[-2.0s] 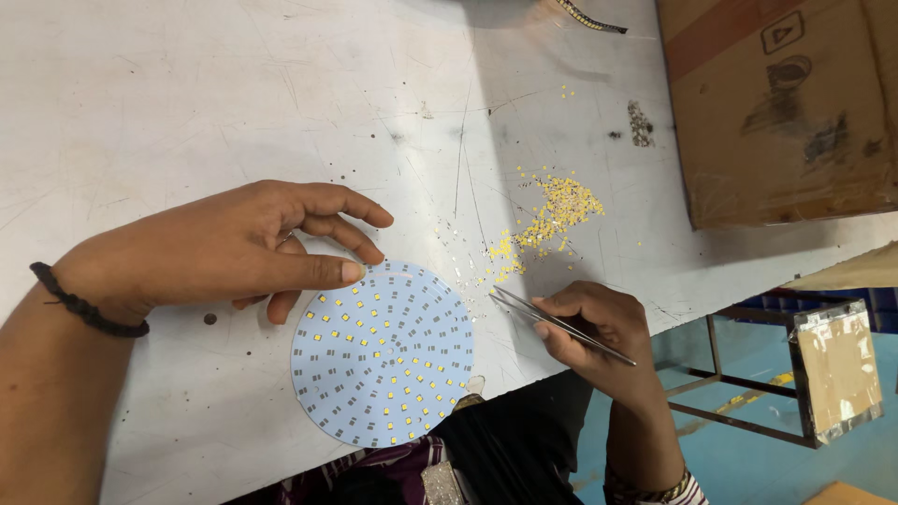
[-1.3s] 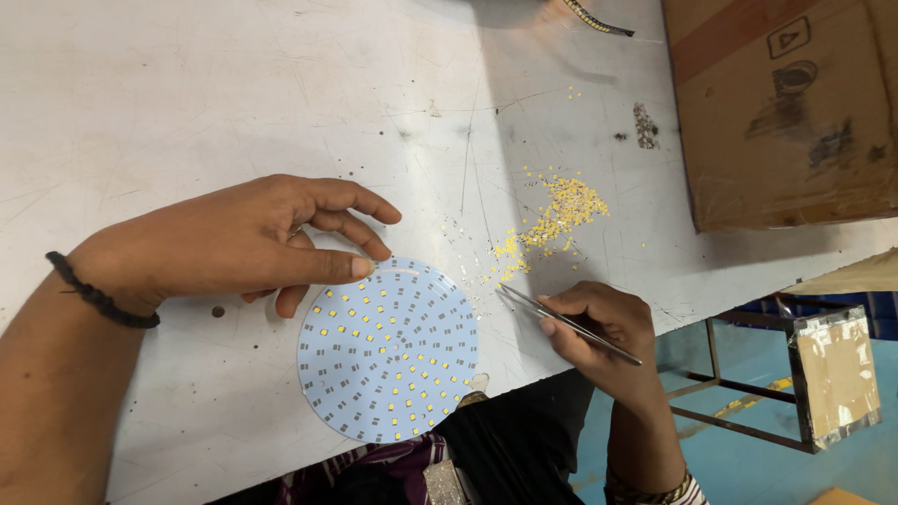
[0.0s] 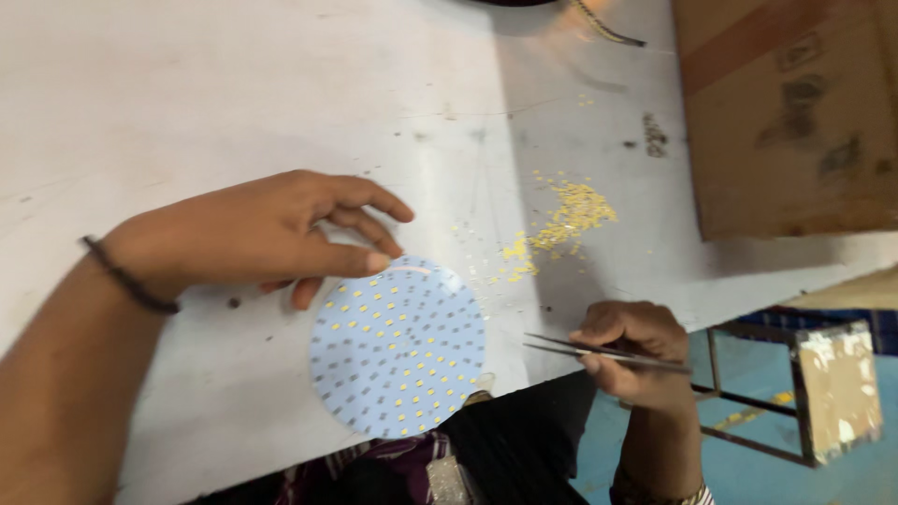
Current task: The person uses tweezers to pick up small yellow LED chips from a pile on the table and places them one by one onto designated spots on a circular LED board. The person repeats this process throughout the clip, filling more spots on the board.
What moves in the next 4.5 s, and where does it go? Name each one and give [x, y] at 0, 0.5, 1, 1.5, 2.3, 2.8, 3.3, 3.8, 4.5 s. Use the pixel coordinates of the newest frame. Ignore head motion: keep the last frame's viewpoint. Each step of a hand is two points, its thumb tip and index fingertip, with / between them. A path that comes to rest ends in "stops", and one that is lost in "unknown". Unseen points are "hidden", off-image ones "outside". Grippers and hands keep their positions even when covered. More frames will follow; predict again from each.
metal tweezers: [606, 353] [628, 304] [616, 310] [612, 313] [611, 310] [611, 306] [540, 362] [508, 344] [583, 321]
small yellow LED chip: hidden hidden hidden hidden hidden [541, 269] [454, 345] [422, 345] hidden
left hand: [392, 265]/[411, 216] [406, 262]/[411, 212] [407, 263]/[409, 214] [410, 262]/[408, 213] [405, 266]/[409, 217] [407, 265]/[408, 216] [379, 272]/[400, 212] [381, 276]/[400, 214] [370, 277]/[403, 219]
right hand: [572, 353]/[580, 345] [609, 294]/[605, 286] [587, 304]/[589, 291] [584, 310]/[587, 294] [584, 309]/[585, 293] [583, 304]/[586, 288] [515, 363]/[515, 348] [484, 358]/[477, 339] [551, 312]/[552, 301]

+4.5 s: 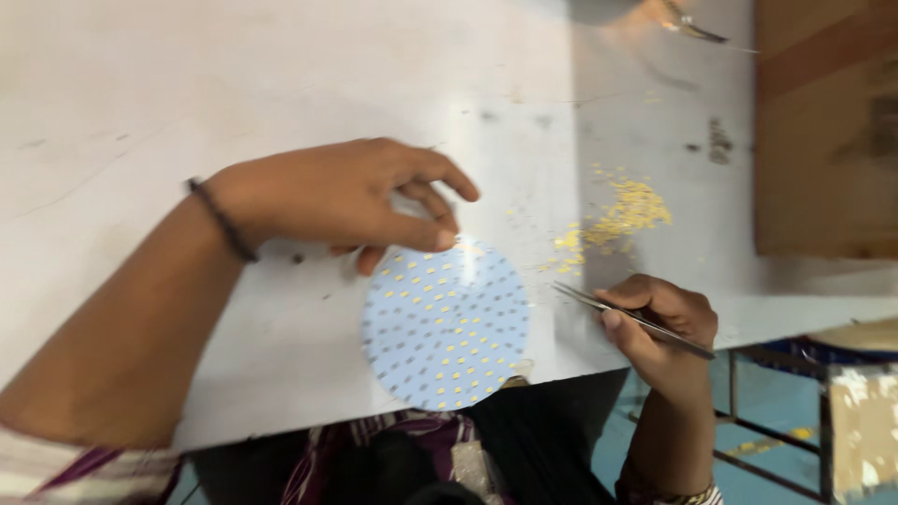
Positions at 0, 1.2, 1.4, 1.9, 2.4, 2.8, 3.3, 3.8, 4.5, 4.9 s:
metal tweezers: [634, 320] [661, 322] [653, 321] [608, 369] [558, 401] [777, 230] [725, 294] [735, 315] [673, 378] [668, 377]
pile of yellow LED chips: [620, 219] [620, 219] [620, 219] [620, 219] [620, 219] [620, 219] [614, 227] [607, 232] stops
small yellow LED chip: hidden hidden hidden [523, 342] [489, 348] hidden hidden hidden hidden hidden
left hand: [444, 244]/[473, 193] [477, 238]/[476, 185] [479, 238]/[475, 187] [457, 240]/[484, 191] [454, 240]/[477, 190] [470, 229]/[492, 185] [478, 233]/[488, 187] stops
right hand: [601, 307]/[603, 296] [628, 309]/[635, 296] [623, 313]/[630, 296] [576, 369]/[579, 356] [528, 387]/[546, 378] [770, 217]/[752, 212] [719, 283]/[691, 264] [723, 309]/[718, 294] [644, 361]/[656, 353] [641, 362]/[652, 352]

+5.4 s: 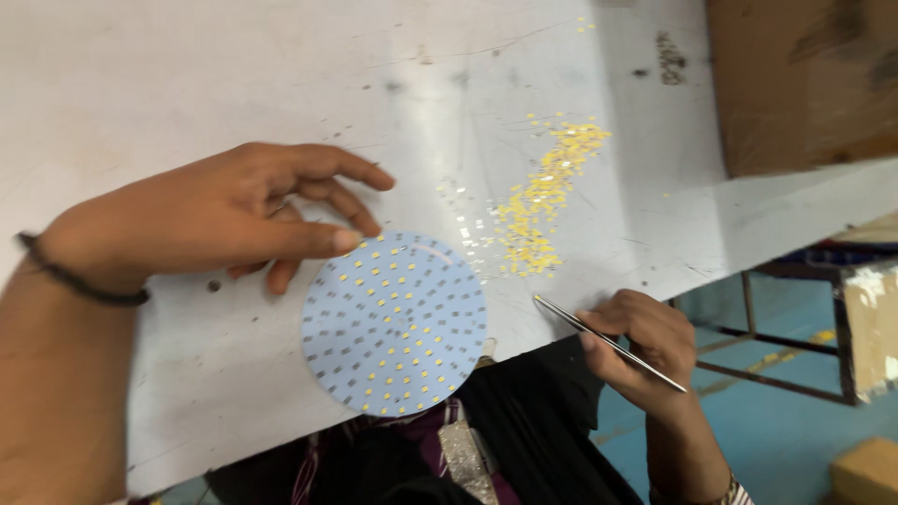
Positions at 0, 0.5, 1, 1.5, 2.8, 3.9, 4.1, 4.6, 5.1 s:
metal tweezers: [610, 344] [526, 391] [622, 289] [593, 348] [578, 336] [537, 354] [560, 343] [574, 311] [579, 308]
small yellow LED chip: [536, 296] [448, 352] hidden hidden hidden hidden hidden hidden hidden
small yellow LED chip: hidden hidden hidden hidden [511, 284] [451, 331] hidden hidden hidden
right hand: [579, 328]/[588, 319] [494, 383]/[509, 369] [599, 271]/[610, 267] [564, 329]/[578, 327] [550, 326]/[566, 311] [502, 354]/[514, 341] [525, 338]/[535, 327] [548, 304]/[557, 291] [546, 303]/[560, 285]

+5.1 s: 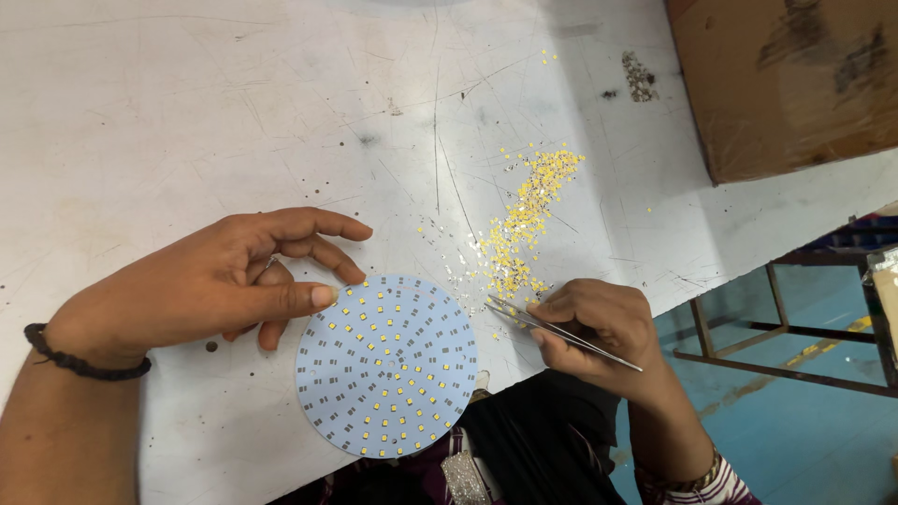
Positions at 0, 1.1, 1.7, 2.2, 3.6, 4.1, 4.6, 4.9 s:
metal tweezers: [565, 334] [565, 333] [559, 333] [548, 388] [570, 367] [574, 361] [570, 365] [589, 377]
small yellow LED chip: hidden hidden [481, 306] [461, 375] hidden hidden hidden hidden
small yellow LED chip: hidden hidden hidden hidden [497, 330] [497, 330] [495, 330] [502, 356]
right hand: [533, 333]/[544, 313] [532, 334]/[540, 312] [529, 332]/[534, 313] [513, 389]/[527, 378] [539, 361]/[551, 348] [542, 355]/[554, 339] [539, 359]/[547, 346] [564, 375]/[565, 363]

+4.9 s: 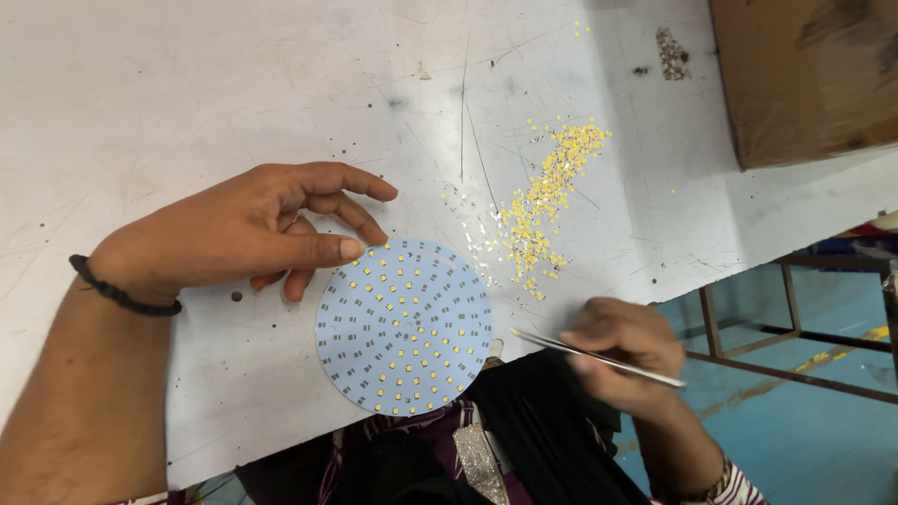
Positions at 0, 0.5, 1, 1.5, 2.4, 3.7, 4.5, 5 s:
metal tweezers: [599, 358] [588, 380] [532, 418] [612, 340] [612, 338] [552, 420] [604, 344] [606, 345]
small yellow LED chip: [514, 331] [500, 350] [460, 371] hidden hidden hidden hidden hidden
small yellow LED chip: hidden hidden hidden hidden [543, 289] [478, 374] hidden hidden
right hand: [574, 355]/[576, 343] [560, 380]/[566, 370] [500, 400]/[515, 393] [582, 320]/[598, 314] [586, 325]/[602, 316] [520, 401]/[531, 394] [574, 332]/[589, 320] [575, 333]/[587, 322]

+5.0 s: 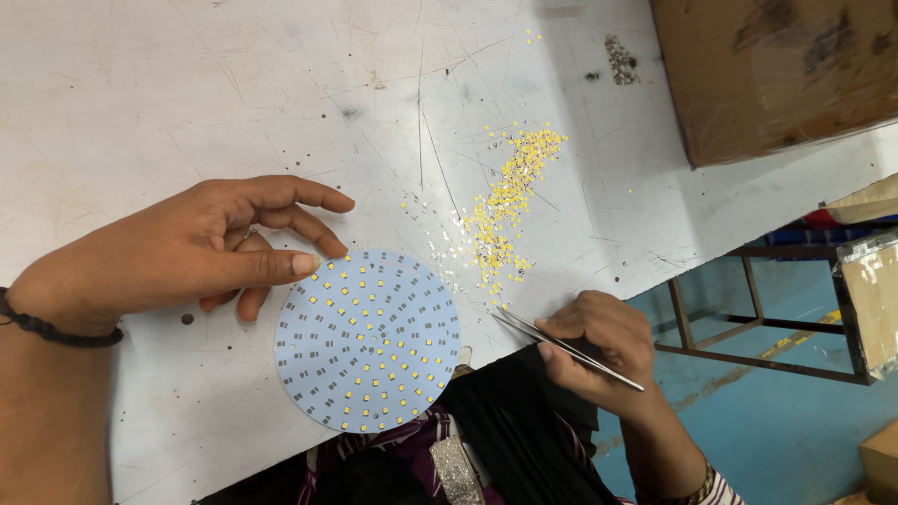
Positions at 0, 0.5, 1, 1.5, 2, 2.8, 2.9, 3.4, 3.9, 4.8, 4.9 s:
metal tweezers: [570, 349] [544, 391] [527, 379] [520, 275] [516, 207] [585, 147] [590, 164] [630, 146] [608, 156] [635, 349] [628, 353]
small yellow LED chip: [498, 310] [465, 366] hidden hidden hidden hidden hidden hidden hidden hidden hidden
left hand: [326, 262]/[350, 205] [324, 265]/[361, 201] [306, 243]/[344, 186] [253, 115]/[270, 96] [273, 80]/[286, 84] [283, 130]/[299, 106] [354, 195]/[367, 172] [555, 403]/[543, 389] outside [263, 203]/[321, 184] [274, 208]/[330, 191]
right hand: [539, 338]/[551, 326] [512, 379]/[524, 372] [499, 377]/[508, 370] [461, 225]/[461, 227] [505, 189]/[492, 196] [574, 133]/[574, 114] [581, 143]/[583, 119] [620, 133]/[628, 114] [601, 125]/[609, 90] [639, 337]/[602, 323] [632, 336]/[594, 321]

